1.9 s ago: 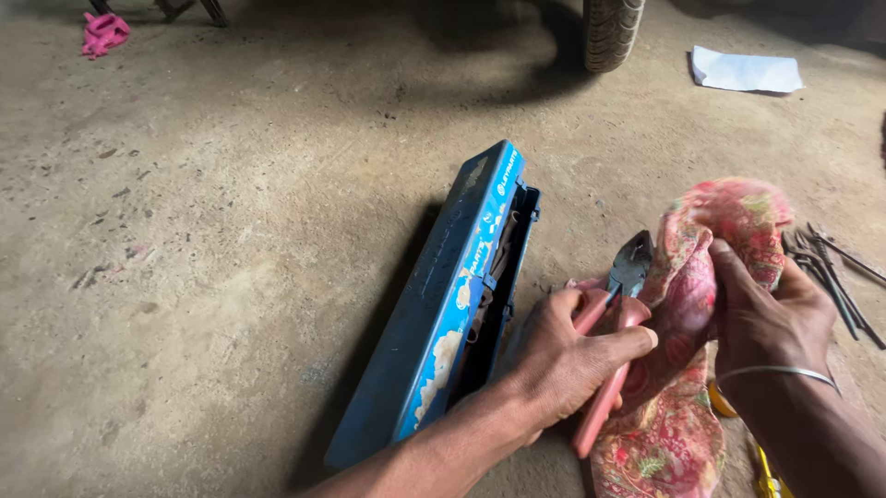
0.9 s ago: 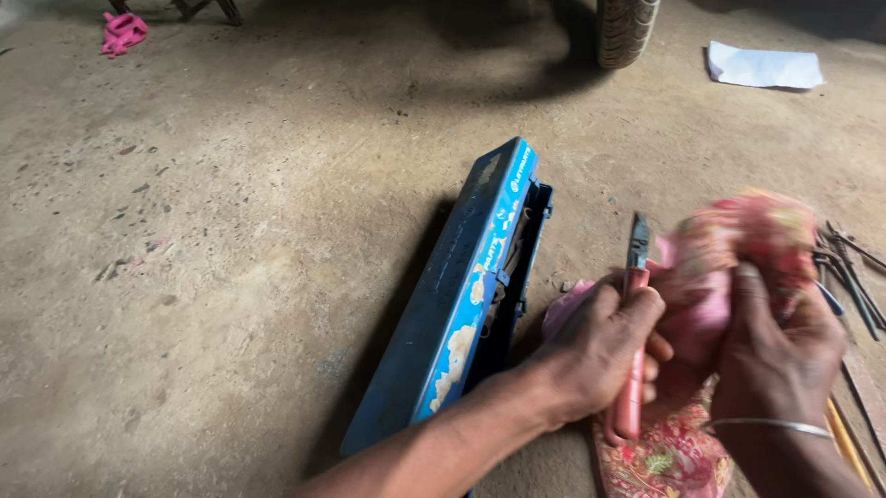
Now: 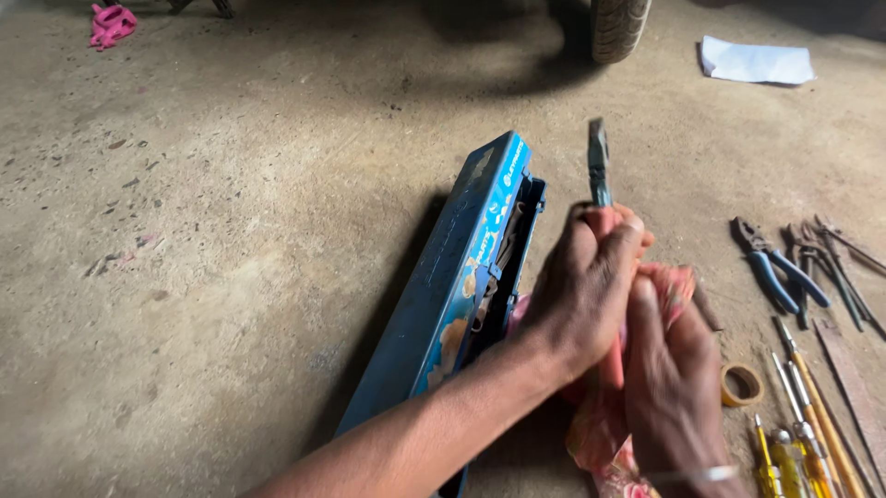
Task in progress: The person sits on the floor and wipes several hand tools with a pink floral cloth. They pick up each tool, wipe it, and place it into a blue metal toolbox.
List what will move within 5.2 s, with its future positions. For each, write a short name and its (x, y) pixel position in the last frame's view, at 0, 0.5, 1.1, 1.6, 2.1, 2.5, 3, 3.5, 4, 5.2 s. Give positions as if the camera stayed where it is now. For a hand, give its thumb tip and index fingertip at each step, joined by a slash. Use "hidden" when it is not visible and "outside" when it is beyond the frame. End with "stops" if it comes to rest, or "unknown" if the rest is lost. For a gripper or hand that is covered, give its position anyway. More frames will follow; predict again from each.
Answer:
red-handled pliers: (604, 235) (577, 251) (615, 261) (602, 262) (581, 243) (605, 300) (599, 297) (640, 281) (688, 260) (673, 265)
pink floral cloth: (619, 380) (633, 384) (667, 356) (649, 371) (617, 393) (615, 448) (598, 452) stops
left hand: (636, 205)/(639, 223) (616, 245)/(599, 235) (671, 279)/(628, 264) (661, 270)/(618, 257) (635, 249)/(594, 240) (652, 314)/(606, 307) (645, 316)/(599, 298) (634, 331)/(627, 296) (631, 303)/(613, 338) (651, 312)/(624, 314)
right hand: (640, 294)/(611, 285) (594, 329)/(576, 308) (665, 292)/(636, 275) (646, 330)/(617, 311) (608, 365)/(610, 354) (616, 366)/(636, 317) (580, 421)/(569, 403) (646, 294)/(615, 312) (694, 268)/(654, 266) (684, 257)/(643, 253)

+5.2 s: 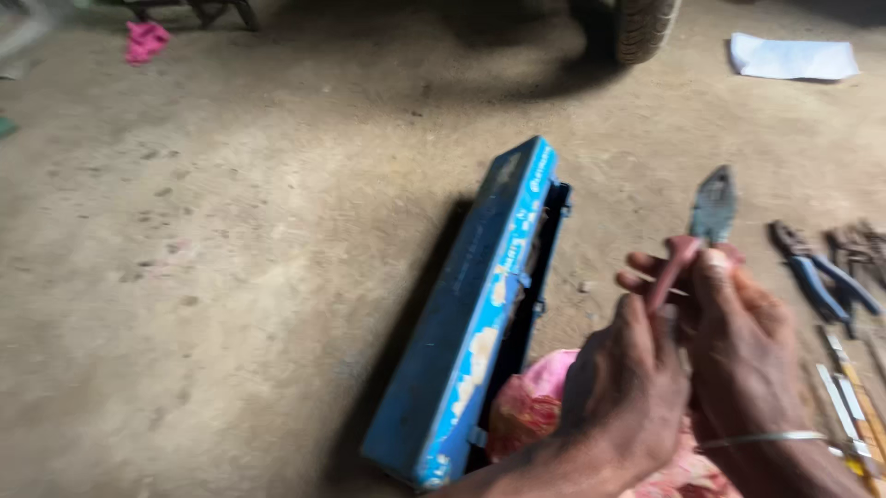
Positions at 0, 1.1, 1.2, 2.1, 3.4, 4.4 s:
red-handled pliers: (702, 263) (565, 264) (552, 268) (514, 276) (522, 259) (525, 244)
blue metal toolbox with hinged lid: (473, 310) (466, 298) (466, 297) (462, 293) stops
left hand: (680, 312)/(651, 314) (574, 301)/(504, 277) (560, 306)/(502, 274) (526, 298)/(523, 277) (521, 260)/(528, 249) (530, 261)/(544, 240)
right hand: (715, 254)/(669, 250) (586, 265)/(554, 289) (567, 271)/(534, 292) (515, 294)/(506, 301) (536, 293)/(526, 283) (543, 293)/(531, 286)

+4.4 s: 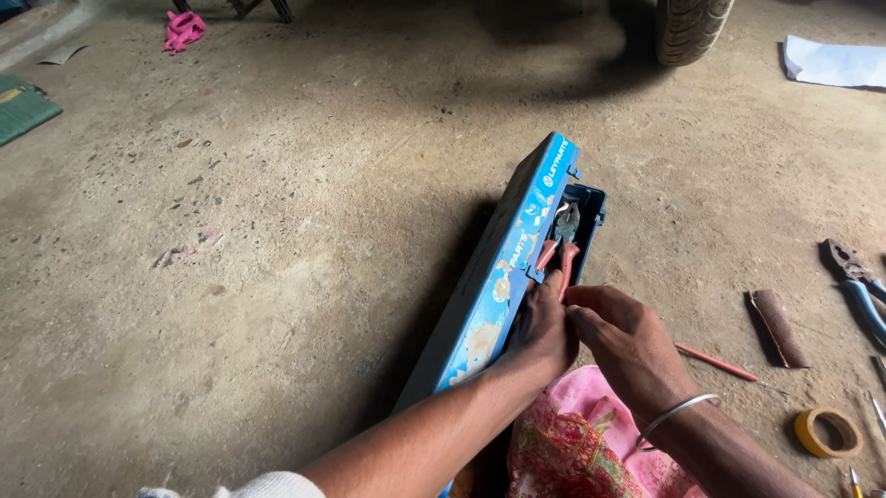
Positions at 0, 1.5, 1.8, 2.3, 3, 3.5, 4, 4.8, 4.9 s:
blue-handled pliers: (861, 286) (861, 286) (861, 286) (850, 290) (777, 287) (692, 289) (637, 299) (620, 322) (629, 332)
pink floral cloth: (588, 443) (588, 443) (588, 443) (588, 443) (588, 443) (588, 443) (588, 443) (682, 413) (696, 407)
left hand: (563, 272)/(578, 251) (796, 362)/(789, 305) (869, 339)/(865, 281) (858, 323)/(811, 277) (783, 285)/(786, 312) (677, 301)/(682, 299) (631, 301)/(626, 297) (617, 318)/(612, 322) (625, 332)/(609, 329)
right hand: (575, 308)/(563, 300) (808, 335)/(780, 322) (849, 312)/(832, 299) (835, 315)/(869, 277) (773, 317)/(805, 300) (747, 324)/(738, 292) (698, 343)/(668, 317) (782, 319)/(765, 309) (816, 303)/(800, 294)

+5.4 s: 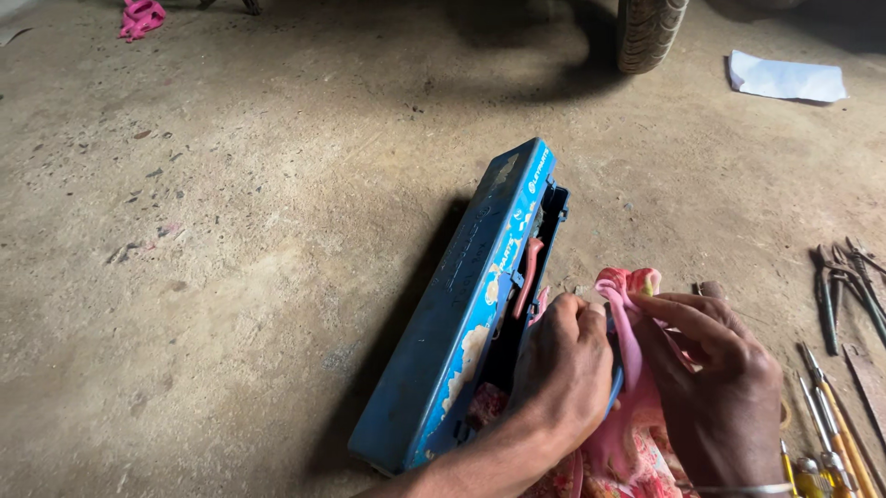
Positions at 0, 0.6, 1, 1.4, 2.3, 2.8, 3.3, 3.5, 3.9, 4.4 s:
blue-handled pliers: (613, 349) (625, 336) (633, 327) (628, 327) (635, 351) (626, 354) (620, 335) (632, 322) (610, 312) (608, 299)
pink floral cloth: (631, 401) (616, 409) (644, 414) (622, 415) (634, 456) (618, 449) (620, 448) (620, 441) (619, 451) (624, 448)
left hand: (592, 302)/(588, 316) (581, 286)/(576, 294) (616, 311)/(614, 341) (616, 318)/(640, 361) (618, 313)/(629, 382) (618, 308)/(625, 371) (597, 295)/(627, 354) (604, 308)/(637, 366) (606, 310)/(608, 351) (610, 300)/(597, 305)
right hand: (636, 322)/(641, 299) (614, 345)/(614, 320) (671, 309)/(645, 300) (670, 276)/(643, 272) (670, 291)/(663, 296) (658, 302)/(639, 309) (656, 291)/(623, 327) (669, 276)/(645, 294) (628, 314)/(618, 304) (625, 303)/(626, 292)

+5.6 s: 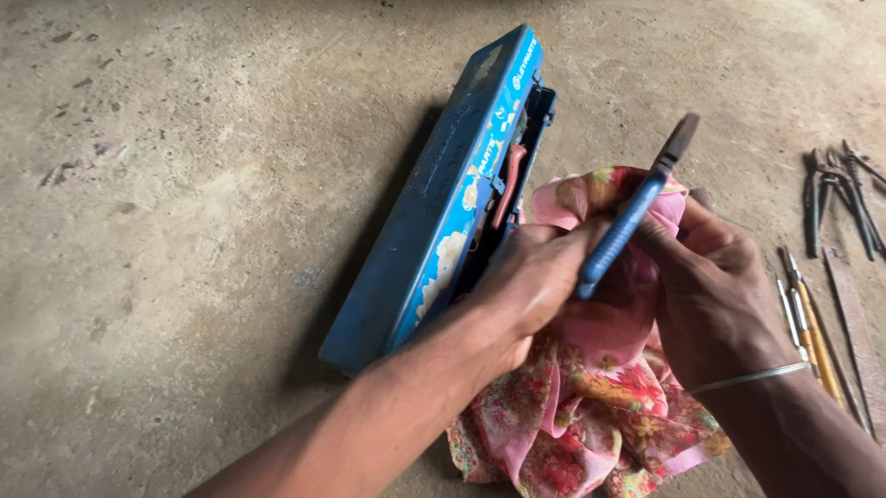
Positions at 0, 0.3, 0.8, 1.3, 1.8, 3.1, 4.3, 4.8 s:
blue-handled pliers: (641, 202) (618, 195) (571, 185) (610, 189) (631, 218) (647, 244) (653, 261) (632, 243)
pink floral cloth: (595, 346) (611, 371) (603, 373) (618, 346) (625, 353) (625, 329) (631, 331) (645, 328)
left hand: (601, 221)/(620, 254) (632, 206)/(621, 202) (585, 210)/(528, 158) (598, 208)/(577, 171) (615, 227)/(610, 207) (622, 232)/(647, 279) (647, 252)/(665, 335) (635, 240)/(604, 266)
right hand: (637, 219)/(620, 206) (627, 224)/(621, 206) (610, 216)/(613, 193) (652, 180)/(628, 187) (658, 190)/(641, 183) (695, 208)/(665, 215) (700, 192)/(674, 211) (706, 191)/(689, 208)

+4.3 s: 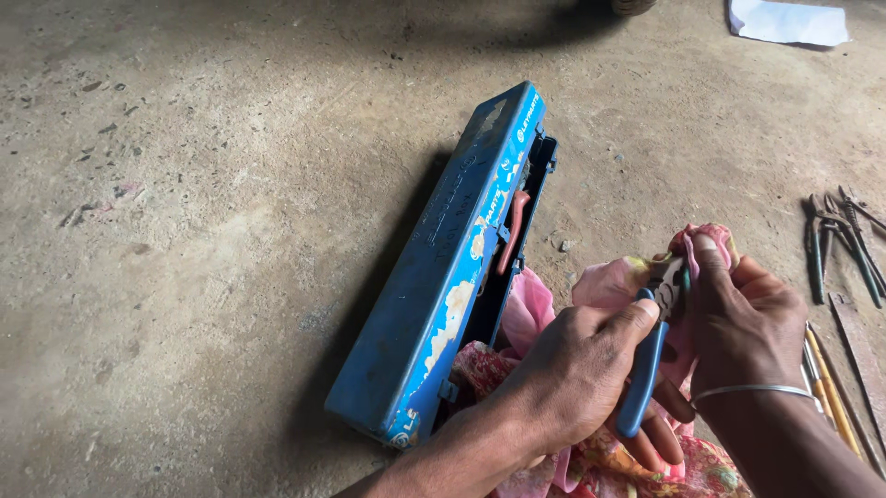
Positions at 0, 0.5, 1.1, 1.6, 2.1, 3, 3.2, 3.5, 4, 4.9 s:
blue-handled pliers: (656, 310) (635, 292) (604, 258) (594, 250) (589, 247) (602, 246) (605, 244) (603, 240) (615, 232) (540, 248)
pink floral cloth: (637, 387) (649, 387) (624, 403) (593, 415) (593, 415) (595, 390) (601, 404) (605, 413) (576, 402) (576, 402)
left hand: (650, 301)/(670, 384) (638, 290)/(608, 313) (615, 286)/(589, 280) (605, 248)/(586, 277) (559, 233)/(553, 289) (614, 457)/(631, 442) (588, 392)/(569, 393) (614, 426)/(604, 394) (548, 284)/(540, 265) (529, 265)/(508, 238)
right hand: (699, 241)/(675, 258) (705, 241)/(689, 255) (669, 279)/(668, 284) (653, 283)/(634, 263) (604, 255)/(572, 268) (615, 242)/(591, 253) (617, 241)/(595, 252) (620, 240)/(598, 252) (635, 229)/(603, 240) (549, 253)/(531, 258)

